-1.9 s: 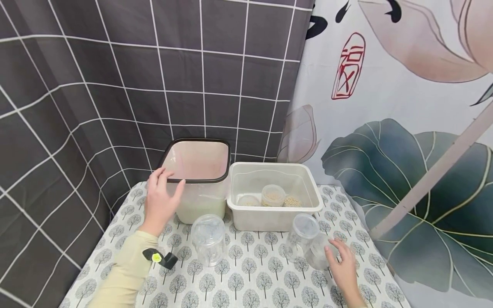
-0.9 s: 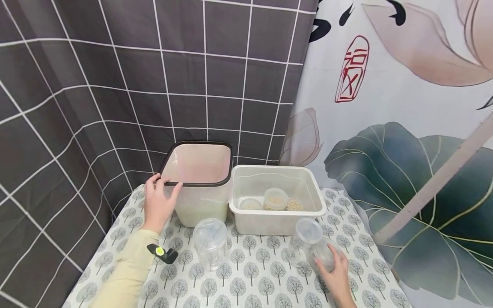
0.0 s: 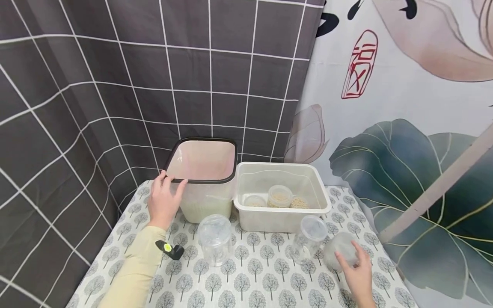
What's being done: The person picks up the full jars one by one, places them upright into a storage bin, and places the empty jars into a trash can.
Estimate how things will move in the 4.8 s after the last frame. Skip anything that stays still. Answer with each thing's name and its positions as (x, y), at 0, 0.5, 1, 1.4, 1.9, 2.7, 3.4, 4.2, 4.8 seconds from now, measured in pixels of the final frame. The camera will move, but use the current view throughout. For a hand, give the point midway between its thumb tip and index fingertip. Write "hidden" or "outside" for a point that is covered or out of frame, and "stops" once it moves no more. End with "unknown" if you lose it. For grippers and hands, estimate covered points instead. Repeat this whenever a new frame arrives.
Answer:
short clear plastic jar with lid: (339, 252) (351, 237) (349, 214) (333, 201) (304, 189) (276, 175) (251, 164) (227, 156) (218, 170)
right hand: (350, 247) (363, 234) (361, 213) (340, 200) (310, 188) (278, 172) (253, 162) (227, 155) (218, 170)

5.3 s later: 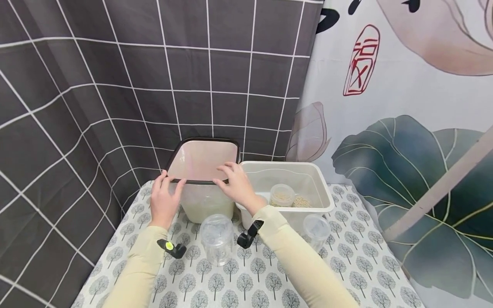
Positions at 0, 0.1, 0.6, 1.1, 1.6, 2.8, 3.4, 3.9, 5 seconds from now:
tall narrow clear plastic jar with lid: (313, 234) (313, 234) (313, 234) (313, 234) (313, 234) (313, 234) (312, 239) (307, 236) (291, 203)
right hand: (218, 174) (218, 175) (226, 177) (241, 188) (261, 204) (316, 234) (314, 234) (313, 232) (298, 196)

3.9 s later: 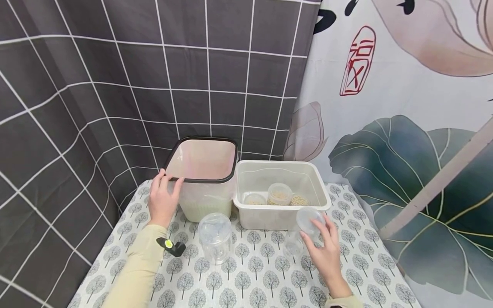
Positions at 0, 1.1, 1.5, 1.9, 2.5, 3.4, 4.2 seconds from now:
tall narrow clear plastic jar with lid: (304, 231) (287, 192) (274, 178) (258, 157) (230, 141) (219, 169) hidden
right hand: (310, 230) (296, 194) (282, 180) (264, 157) (233, 140) (222, 171) (230, 181)

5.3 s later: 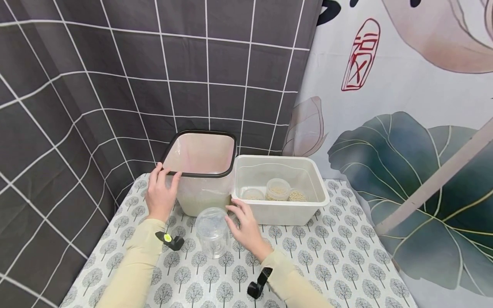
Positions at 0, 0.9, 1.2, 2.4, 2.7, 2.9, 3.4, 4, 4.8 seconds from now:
large clear plastic jar with lid: (213, 232) (213, 231) (212, 231) (218, 227) (221, 223) (222, 217) (230, 193) (228, 164) (224, 149)
right hand: (229, 214) (219, 230) (215, 231) (228, 229) (231, 224) (234, 217) (245, 199) (239, 174) (233, 157)

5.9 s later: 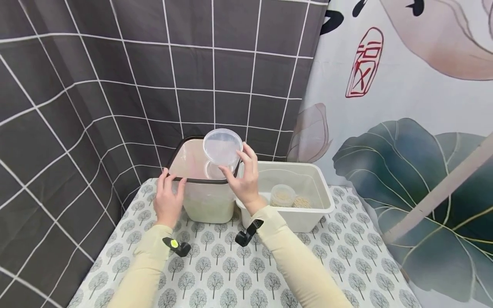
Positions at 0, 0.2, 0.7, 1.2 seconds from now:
large clear plastic jar with lid: (222, 154) (219, 159) (206, 160) (206, 160)
right hand: (232, 159) (232, 163) (238, 173) (242, 188)

